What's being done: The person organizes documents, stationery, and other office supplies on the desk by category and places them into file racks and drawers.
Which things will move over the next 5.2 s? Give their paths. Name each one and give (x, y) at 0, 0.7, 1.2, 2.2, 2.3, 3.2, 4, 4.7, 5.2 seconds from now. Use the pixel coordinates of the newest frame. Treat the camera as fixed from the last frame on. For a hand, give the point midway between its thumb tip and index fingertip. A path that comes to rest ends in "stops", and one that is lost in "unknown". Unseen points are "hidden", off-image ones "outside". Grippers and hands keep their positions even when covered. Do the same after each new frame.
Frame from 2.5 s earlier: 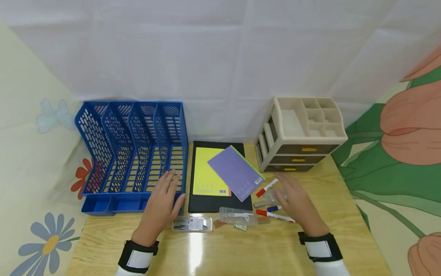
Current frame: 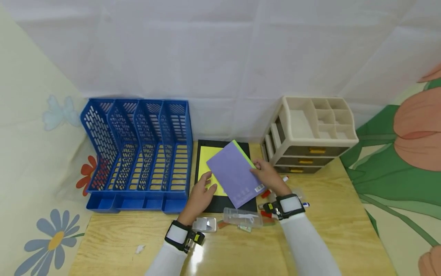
purple notebook with green spine: (236, 174) (226, 160) (210, 165) (185, 161) (180, 160) (175, 141) (180, 136) (184, 142) (183, 149)
left hand: (223, 177) (220, 159) (213, 158) (191, 162) (186, 162) (183, 147) (186, 141) (191, 143) (190, 152)
right hand: (260, 168) (244, 165) (226, 185) (250, 191) (252, 192) (248, 191) (242, 189) (250, 186) (251, 175)

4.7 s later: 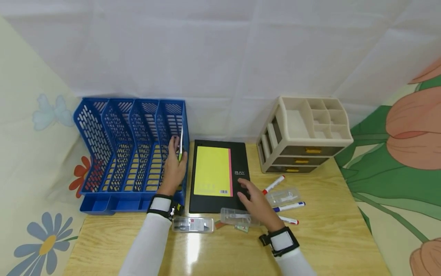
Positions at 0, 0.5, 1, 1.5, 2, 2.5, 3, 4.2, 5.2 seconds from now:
yellow notebook with pink spine: (213, 171) (213, 171) (213, 171) (214, 170) (216, 166) (221, 165) (221, 157) (206, 161) (156, 170)
left hand: (188, 143) (188, 152) (213, 175) (217, 181) (215, 180) (215, 177) (211, 160) (207, 157) (157, 171)
right hand: (247, 186) (248, 175) (246, 173) (243, 176) (245, 172) (241, 172) (240, 170) (227, 195) (248, 197)

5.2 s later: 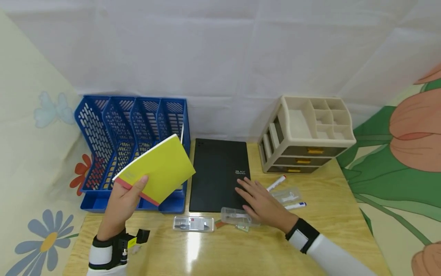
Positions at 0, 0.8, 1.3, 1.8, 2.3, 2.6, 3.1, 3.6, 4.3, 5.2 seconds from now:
yellow notebook with pink spine: (156, 169) (151, 156) (162, 143) (170, 136) (175, 138) (175, 138) (178, 139) (177, 145) stops
left hand: (157, 170) (157, 159) (168, 149) (175, 141) (181, 139) (182, 142) (184, 145) (179, 155) (217, 178) (211, 176)
right hand: (249, 197) (249, 191) (254, 177) (254, 173) (253, 176) (253, 177) (258, 176) (251, 178) (247, 182) (253, 180)

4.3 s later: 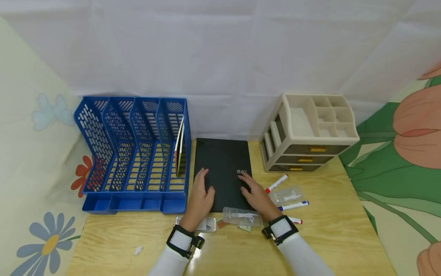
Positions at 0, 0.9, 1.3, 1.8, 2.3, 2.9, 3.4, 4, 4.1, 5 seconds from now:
black folder: (222, 175) (223, 174) (224, 171) (226, 169) (228, 160) (235, 158) (234, 161) (224, 164) (222, 164) (170, 170)
left hand: (219, 177) (212, 176) (212, 171) (213, 170) (213, 164) (215, 170) (218, 166) (209, 175) (206, 176) (155, 189)
right hand: (249, 182) (254, 180) (255, 179) (256, 177) (261, 170) (269, 169) (270, 169) (262, 175) (262, 176) (275, 182)

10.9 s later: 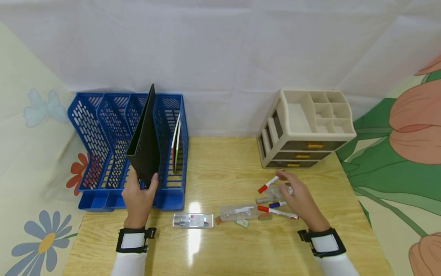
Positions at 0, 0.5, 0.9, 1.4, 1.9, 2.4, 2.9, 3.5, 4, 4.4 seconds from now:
translucent drawer with yellow handle: (314, 145) (314, 145) (314, 145) (314, 145) (314, 145) (315, 151) (318, 156) (321, 163) stops
left hand: (155, 168) (148, 180) (182, 188) (211, 203) (219, 209) (217, 208) (221, 201) (223, 196) (223, 195) (228, 200)
right hand: (287, 179) (298, 171) (319, 158) (325, 148) (325, 146) (328, 157) (333, 169) (338, 184) (321, 192) (284, 206)

